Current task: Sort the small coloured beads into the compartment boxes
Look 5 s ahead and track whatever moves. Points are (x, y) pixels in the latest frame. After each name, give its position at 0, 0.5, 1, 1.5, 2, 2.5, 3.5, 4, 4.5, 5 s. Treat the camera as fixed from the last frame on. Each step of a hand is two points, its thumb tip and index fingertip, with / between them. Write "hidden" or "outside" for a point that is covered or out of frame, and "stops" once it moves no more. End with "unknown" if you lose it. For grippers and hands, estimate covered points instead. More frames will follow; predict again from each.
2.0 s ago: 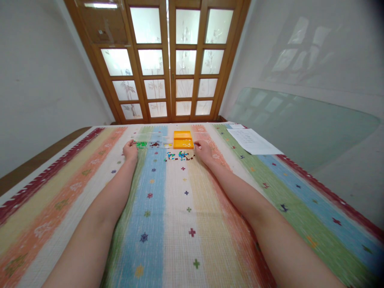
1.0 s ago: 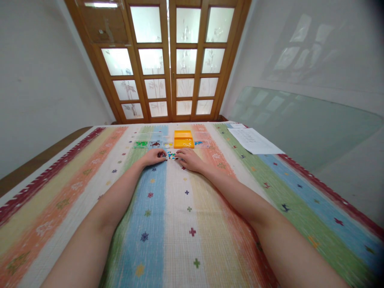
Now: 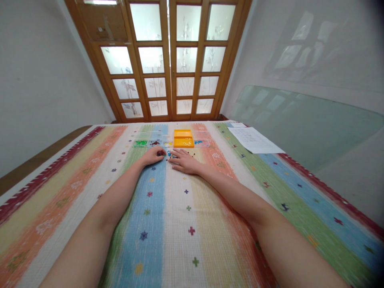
left hand: (163, 157)/(166, 156) (165, 157)/(166, 157) (161, 151)/(161, 150) (145, 143)/(144, 141) (142, 143)/(140, 136) (154, 146)/(157, 141) (167, 154)/(171, 153) (165, 153)/(169, 152) (165, 154)/(170, 153) (168, 156)/(173, 153)
right hand: (173, 167)/(168, 162) (178, 159)/(176, 160) (176, 164)/(175, 164) (185, 151)/(183, 152) (191, 143)/(190, 140) (187, 151)/(185, 153) (187, 151)/(186, 155) (187, 152)/(186, 155) (188, 150)/(188, 154) (190, 147)/(187, 142)

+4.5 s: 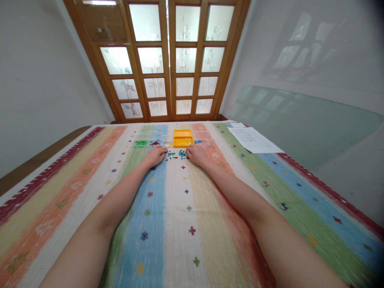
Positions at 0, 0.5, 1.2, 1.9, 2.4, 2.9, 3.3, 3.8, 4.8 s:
left hand: (165, 154)/(170, 153) (168, 156)/(173, 153) (168, 155)/(171, 156) (167, 155)/(169, 154) (167, 155)/(170, 155) (168, 155)/(172, 154) (171, 159)/(175, 154) (172, 159)/(177, 155) (167, 155)/(171, 155)
right hand: (188, 150)/(188, 154) (190, 147)/(187, 142) (191, 147)/(190, 148) (204, 140)/(202, 137) (197, 146)/(195, 148) (195, 154)/(194, 155) (196, 152)/(194, 152) (191, 153)/(189, 154) (189, 152)/(188, 153)

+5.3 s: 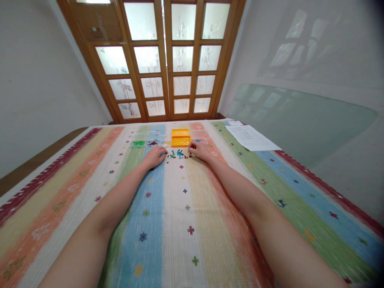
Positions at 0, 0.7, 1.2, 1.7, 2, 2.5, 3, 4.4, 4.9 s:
left hand: (165, 155)/(169, 155) (166, 156)/(169, 155) (165, 156)/(168, 156) (167, 156)/(168, 156) (167, 156)/(168, 156) (172, 158)/(173, 158) (170, 158)/(173, 158) (188, 163)/(191, 159) (185, 160)/(188, 156)
right hand: (191, 150)/(190, 150) (190, 150)/(188, 150) (205, 138)/(204, 135) (200, 141)/(197, 140) (196, 143)/(193, 143) (191, 151)/(188, 151) (191, 151)/(189, 151) (194, 144)/(190, 144) (193, 144)/(189, 144)

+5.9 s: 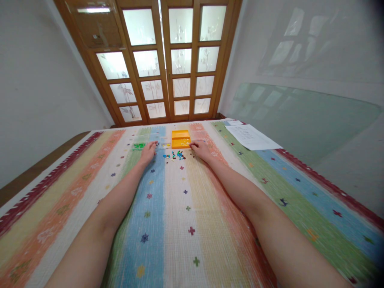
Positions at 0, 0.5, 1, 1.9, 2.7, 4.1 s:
left hand: (155, 145)/(158, 143) (166, 157)/(170, 156) (169, 158)/(172, 158) (138, 145)/(137, 141) (158, 150)/(160, 150) (162, 153)/(162, 152)
right hand: (193, 146)/(189, 147) (193, 147)/(189, 148) (192, 147)/(189, 148) (173, 165)/(167, 163) (171, 166)/(165, 162) (182, 154)/(182, 154)

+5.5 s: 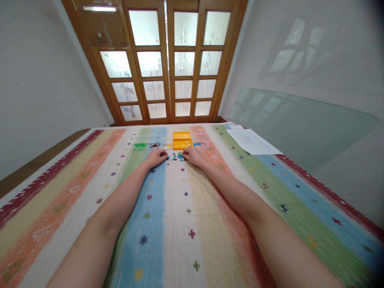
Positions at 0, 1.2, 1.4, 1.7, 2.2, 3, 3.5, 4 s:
left hand: (167, 157)/(168, 157) (170, 155)/(170, 158) (170, 156)/(171, 158) (170, 156)/(171, 158) (173, 159)/(175, 159) (159, 148)/(162, 147) (142, 144)/(142, 139) (147, 143)/(143, 136)
right hand: (184, 155)/(183, 157) (177, 162)/(173, 160) (177, 161)/(175, 162) (178, 160)/(176, 161) (191, 145)/(189, 146) (199, 144)/(197, 141) (195, 146)/(192, 145) (193, 149)/(189, 147)

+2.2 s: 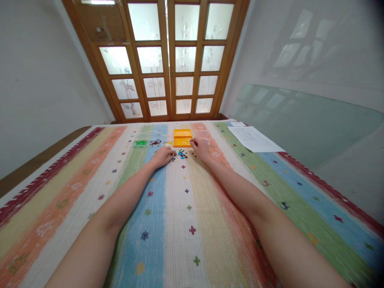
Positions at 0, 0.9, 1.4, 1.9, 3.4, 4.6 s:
left hand: (173, 156)/(176, 156) (160, 145)/(162, 144) (143, 141)/(142, 137) (148, 141)/(144, 133) (170, 153)/(174, 152) (176, 157)/(183, 155)
right hand: (192, 142)/(190, 143) (200, 141)/(198, 138) (196, 144)/(193, 142) (194, 146)/(190, 145) (184, 156)/(183, 157) (202, 140)/(200, 136)

